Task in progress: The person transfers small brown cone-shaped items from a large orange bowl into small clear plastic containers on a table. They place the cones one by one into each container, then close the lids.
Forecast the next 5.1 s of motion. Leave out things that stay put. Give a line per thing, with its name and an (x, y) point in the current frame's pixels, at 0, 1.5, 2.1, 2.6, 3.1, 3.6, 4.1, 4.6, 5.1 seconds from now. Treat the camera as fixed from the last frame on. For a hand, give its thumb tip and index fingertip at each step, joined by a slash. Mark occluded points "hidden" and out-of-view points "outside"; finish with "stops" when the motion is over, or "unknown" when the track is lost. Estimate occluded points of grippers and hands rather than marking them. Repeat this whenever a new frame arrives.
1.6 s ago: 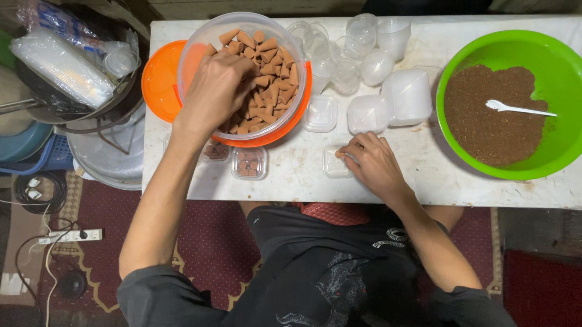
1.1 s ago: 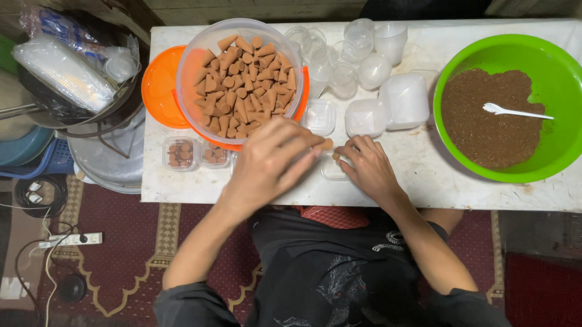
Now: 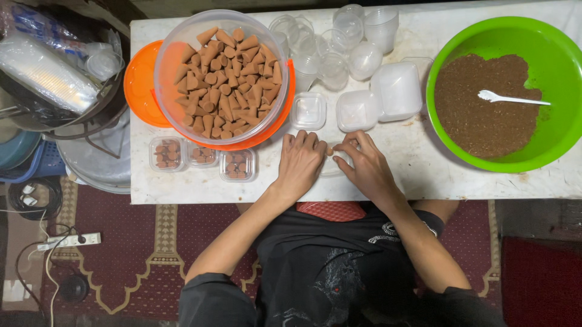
small brown cone: hidden hidden hidden (291, 87) (336, 153) (335, 151) (333, 151) (326, 150) (326, 150)
left hand: (320, 154)/(320, 153) (236, 145)/(232, 143) (181, 115)/(174, 115) (222, 140)/(214, 140) (322, 167)/(319, 139) (321, 159)/(323, 141) (318, 172)/(313, 147) (226, 132)/(220, 125) (208, 111)/(207, 100)
right hand: (338, 158)/(338, 152) (271, 82)/(271, 73) (258, 58)/(257, 62) (294, 92)/(294, 85) (342, 157)/(338, 150) (341, 155)/(340, 150) (338, 153)/(336, 144) (288, 97)/(266, 94) (264, 97)/(268, 105)

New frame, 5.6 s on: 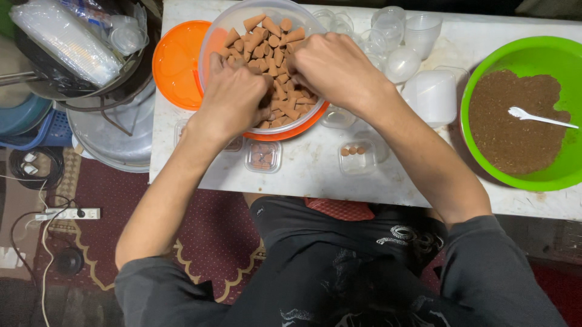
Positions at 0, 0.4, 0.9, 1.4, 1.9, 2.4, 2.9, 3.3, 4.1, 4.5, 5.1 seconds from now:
small brown cone: hidden (332, 103) (360, 150) (356, 151) (359, 156) (358, 156) stops
small brown cone: hidden hidden hidden (352, 148) (355, 155) (354, 154) (350, 159) stops
left hand: (262, 108)/(259, 98) (261, 115)/(266, 88) (260, 91)/(248, 98) (344, 151)/(335, 153) (359, 159)/(354, 159) (354, 161)/(354, 156) (350, 161)/(347, 143) (350, 160)/(346, 141) (326, 166)/(324, 151) (278, 136)/(274, 132) (265, 106)/(260, 100)
right hand: (304, 69)/(312, 77) (334, 106)/(337, 99) (363, 156)/(367, 152) (361, 159)/(364, 158) (363, 164)/(363, 157) (361, 165)/(361, 158) (363, 164)/(360, 158) (358, 163)/(357, 161) (368, 147)/(367, 142) (325, 85)/(326, 80) (299, 47)/(303, 55)

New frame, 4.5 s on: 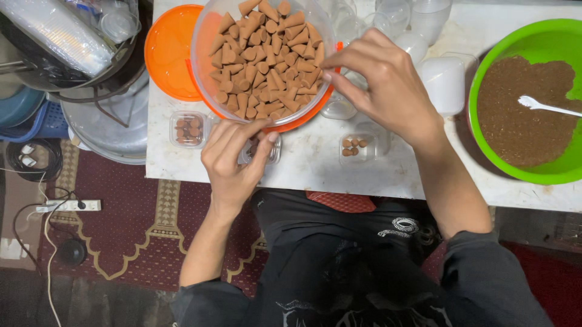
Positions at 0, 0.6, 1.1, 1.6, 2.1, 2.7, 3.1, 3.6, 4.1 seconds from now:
small brown cone: hidden hidden hidden (348, 108) (365, 151) (366, 153) (368, 153) (366, 154) hidden
small brown cone: hidden hidden hidden hidden (279, 76) (353, 156) (353, 162) (356, 161) (359, 160)
left hand: (273, 129)/(269, 125) (259, 98)/(253, 90) (269, 69)/(265, 70) (265, 69)/(264, 69) (280, 79)/(275, 72) (346, 162)/(344, 157) (351, 163)/(350, 161) (343, 156)/(350, 156) (344, 160)/(345, 136)
right hand: (323, 74)/(324, 69) (296, 32)/(301, 41) (292, 43)/(295, 38) (349, 112)/(354, 104) (367, 156)/(366, 154) (371, 154)/(370, 149) (378, 151)/(375, 147) (374, 156)/(372, 151) (372, 161)/(370, 162)

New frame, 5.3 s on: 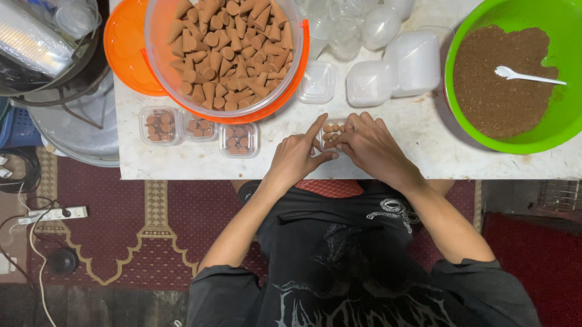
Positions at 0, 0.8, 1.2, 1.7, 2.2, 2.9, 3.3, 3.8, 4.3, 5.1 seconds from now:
small brown cone: (331, 144) (338, 144) (341, 144) (347, 146) stops
left hand: (333, 159)/(323, 116) (332, 159)/(325, 118) (333, 160)/(326, 117) (333, 159)/(327, 116) (334, 158)/(326, 116) (335, 158)/(325, 117) (333, 160)/(319, 113) (341, 159)/(339, 150) (344, 158)/(349, 148) (257, 129)/(246, 117)
right hand: (339, 146)/(341, 148) (342, 140)/(341, 144) (348, 145)/(346, 142) (347, 149)/(344, 141) (355, 150)/(346, 148) (349, 148)/(354, 152) (358, 133)/(359, 132) (355, 143)/(361, 139) (356, 141)/(359, 141) (310, 87)/(310, 79)

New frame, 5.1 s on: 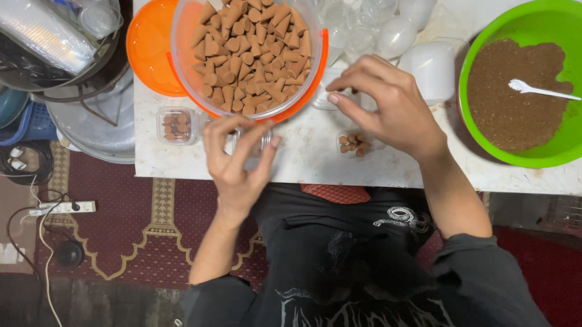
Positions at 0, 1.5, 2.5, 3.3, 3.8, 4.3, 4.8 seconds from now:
small brown cone: hidden (336, 127) (353, 143) (355, 146) stops
left hand: (275, 134)/(265, 123) (331, 140)/(327, 117) (346, 147)/(347, 130) (346, 156)/(354, 152) (347, 155)/(350, 152) stops
right hand: (329, 96)/(330, 88) (348, 126)/(346, 119) (361, 155)/(363, 161) (367, 149)/(361, 148) (361, 146)/(363, 148) stops

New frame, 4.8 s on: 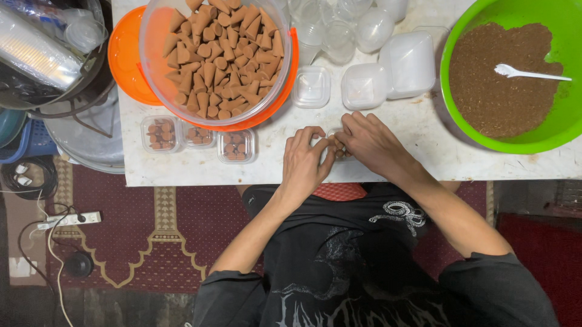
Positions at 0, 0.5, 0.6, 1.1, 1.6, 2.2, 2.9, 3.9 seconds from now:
left hand: (332, 151)/(331, 148) (331, 150)/(330, 148) (332, 150)/(330, 148) (332, 151)/(330, 148) (328, 151)/(327, 147) (331, 150)/(334, 148) (314, 161)/(320, 159) (239, 81)/(229, 67)
right hand: (347, 142)/(351, 142) (349, 141)/(352, 138) (348, 142)/(350, 139) (348, 144)/(350, 142) (353, 141)/(355, 142) (354, 160)/(347, 162) (357, 152)/(348, 157) (357, 141)/(352, 146)

